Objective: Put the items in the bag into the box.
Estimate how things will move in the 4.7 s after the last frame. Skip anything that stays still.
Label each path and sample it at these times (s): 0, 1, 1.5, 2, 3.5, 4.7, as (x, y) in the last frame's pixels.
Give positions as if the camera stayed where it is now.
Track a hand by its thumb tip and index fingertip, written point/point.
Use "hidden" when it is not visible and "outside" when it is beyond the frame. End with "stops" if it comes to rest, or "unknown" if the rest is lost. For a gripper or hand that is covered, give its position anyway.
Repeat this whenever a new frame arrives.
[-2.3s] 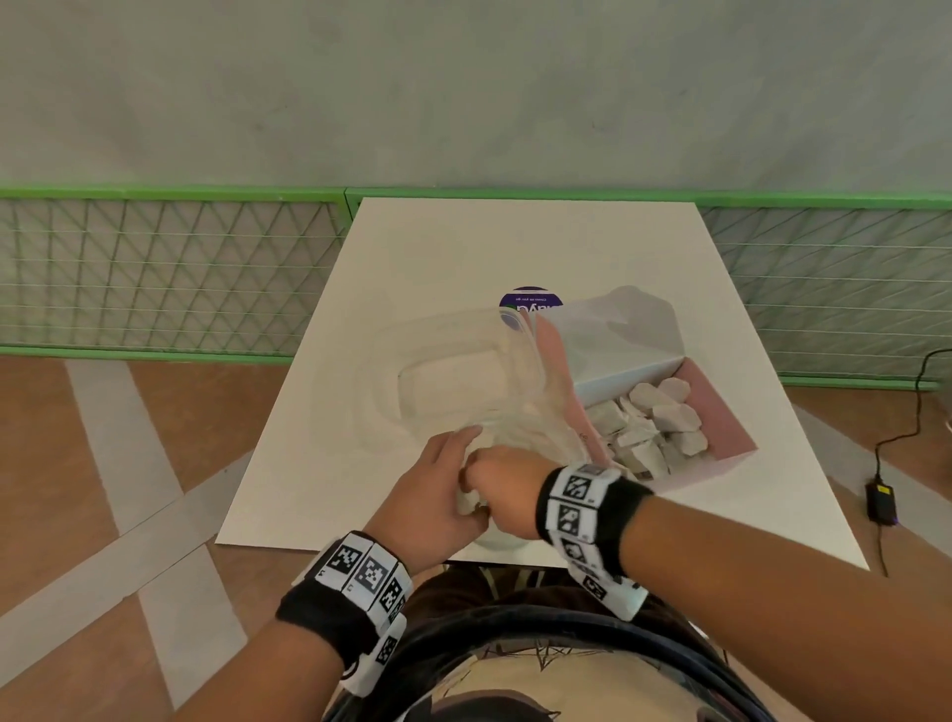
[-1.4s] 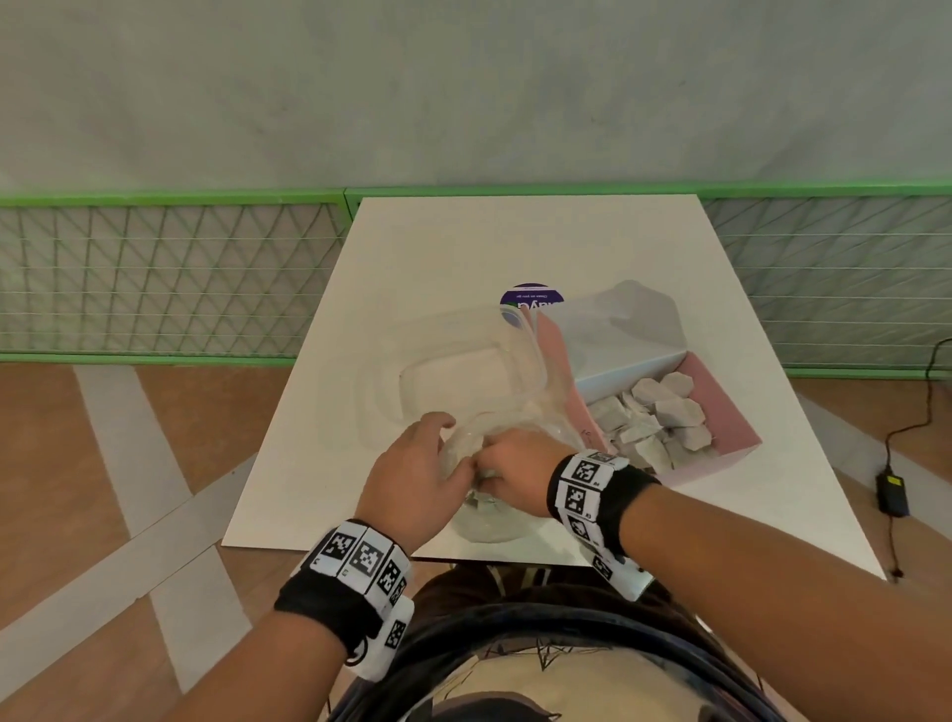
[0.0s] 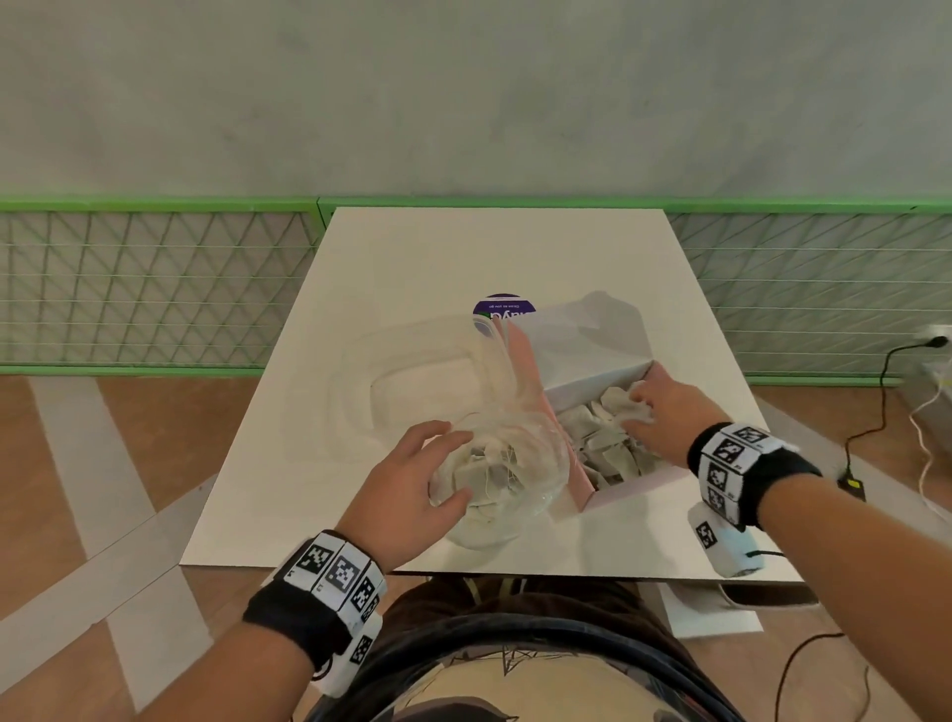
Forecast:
white tea bag bunch: hidden hidden (504, 431) (627, 335) (625, 412) hidden
left hand: (470, 493)/(472, 437) (478, 507)/(475, 436) stops
right hand: (626, 422)/(637, 398) (498, 475)/(498, 459) (523, 422)/(515, 425) (648, 342)/(639, 342) (485, 499)/(477, 495) (569, 384)/(547, 365)

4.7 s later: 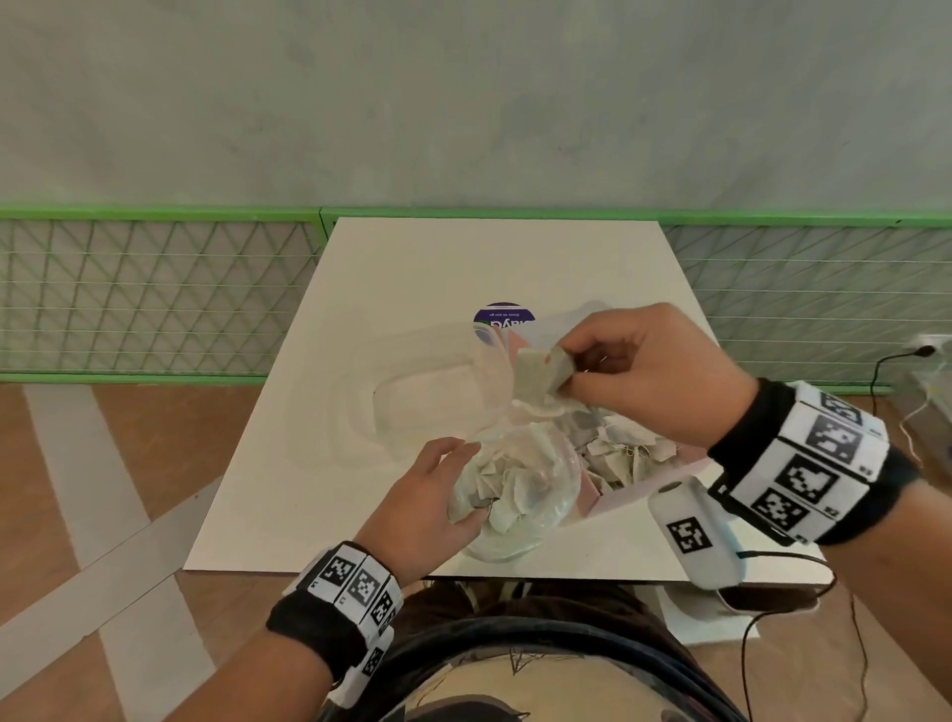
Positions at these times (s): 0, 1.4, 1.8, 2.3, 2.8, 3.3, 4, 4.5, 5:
clear plastic bag: (518, 491) (507, 495) (501, 502) (512, 508) (514, 496) (517, 494) (508, 497) (506, 503) (507, 519)
white tea bag bunch: (541, 381) (623, 410) (623, 410) (623, 410) hidden hidden hidden hidden hidden
white tea bag bunch: hidden hidden hidden (508, 487) (549, 429) (637, 379) (621, 417) (612, 438) hidden
left hand: (485, 509)/(480, 443) (488, 518)/(474, 441) (480, 520)/(468, 445) (485, 517)/(471, 442) (486, 515)/(471, 441) (488, 515)/(476, 442) (482, 514)/(467, 439) (487, 532)/(475, 451) (484, 522)/(470, 447)
right hand: (573, 388)/(552, 370) (502, 517)/(485, 506) (508, 500)/(500, 495) (512, 452)/(506, 453) (567, 396)/(558, 389) (663, 341)/(655, 333) (550, 438)/(551, 444) (490, 505)/(495, 484) (499, 477)/(498, 480)

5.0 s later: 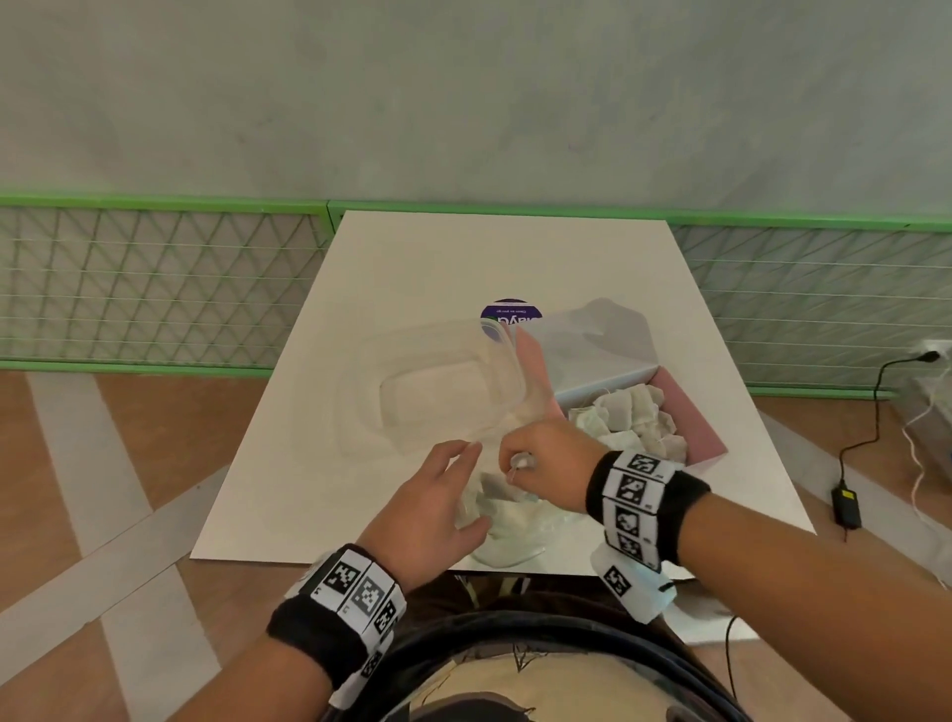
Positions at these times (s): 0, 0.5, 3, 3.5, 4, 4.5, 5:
clear plastic bag: (515, 514) (527, 494) (525, 485) (512, 506) (524, 510) (526, 496) (527, 496)
white tea bag: (521, 463) (591, 399) hidden hidden hidden hidden hidden
white tea bag bunch: hidden hidden hidden (485, 503) (519, 448) (604, 364) (621, 411)
left hand: (492, 517)/(479, 441) (499, 512)/(485, 440) (481, 535)/(484, 452) (486, 526)/(478, 445) (493, 521)/(486, 442) stops
right hand: (507, 472)/(507, 475) (567, 414)/(564, 410) unknown

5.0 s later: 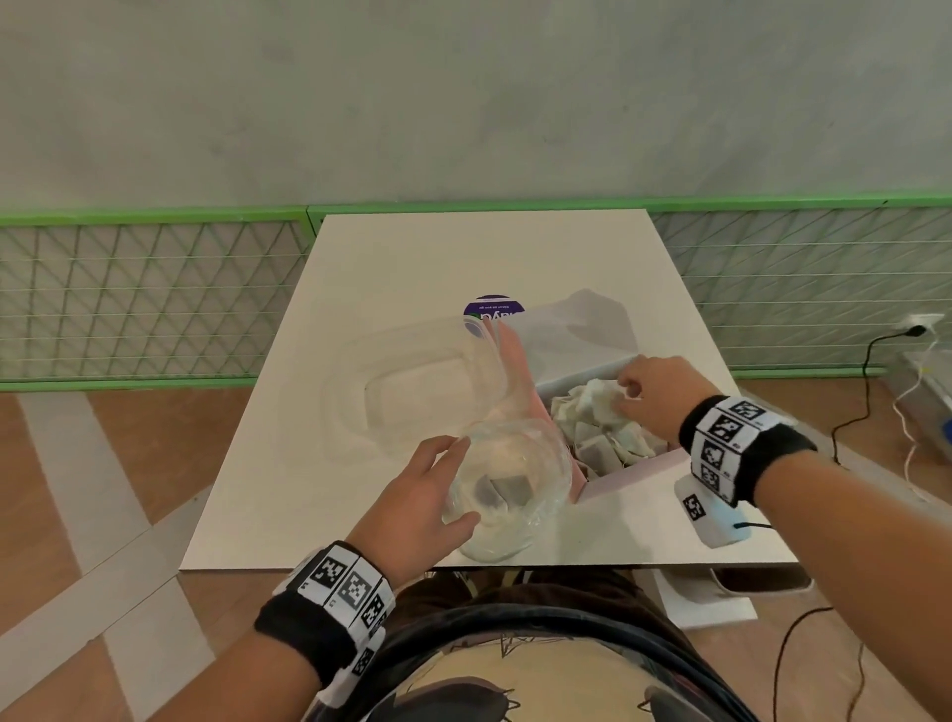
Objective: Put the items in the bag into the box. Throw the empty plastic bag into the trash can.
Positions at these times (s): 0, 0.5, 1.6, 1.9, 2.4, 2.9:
clear plastic bag: (509, 490) (502, 483) (503, 508) (505, 498) (456, 494) (482, 473)
white tea bag: (506, 493) hidden (506, 437) (600, 370) (599, 405) hidden
left hand: (478, 511)/(467, 435) (480, 514)/(468, 436) (469, 529)/(467, 451) (471, 528)/(470, 452) (415, 516)/(417, 446) (478, 485)/(490, 415)
right hand: (620, 400)/(621, 390) (491, 518)/(482, 501) (518, 451)/(510, 437) (607, 378)/(599, 365) (598, 417)/(596, 388) (507, 455)/(502, 420)

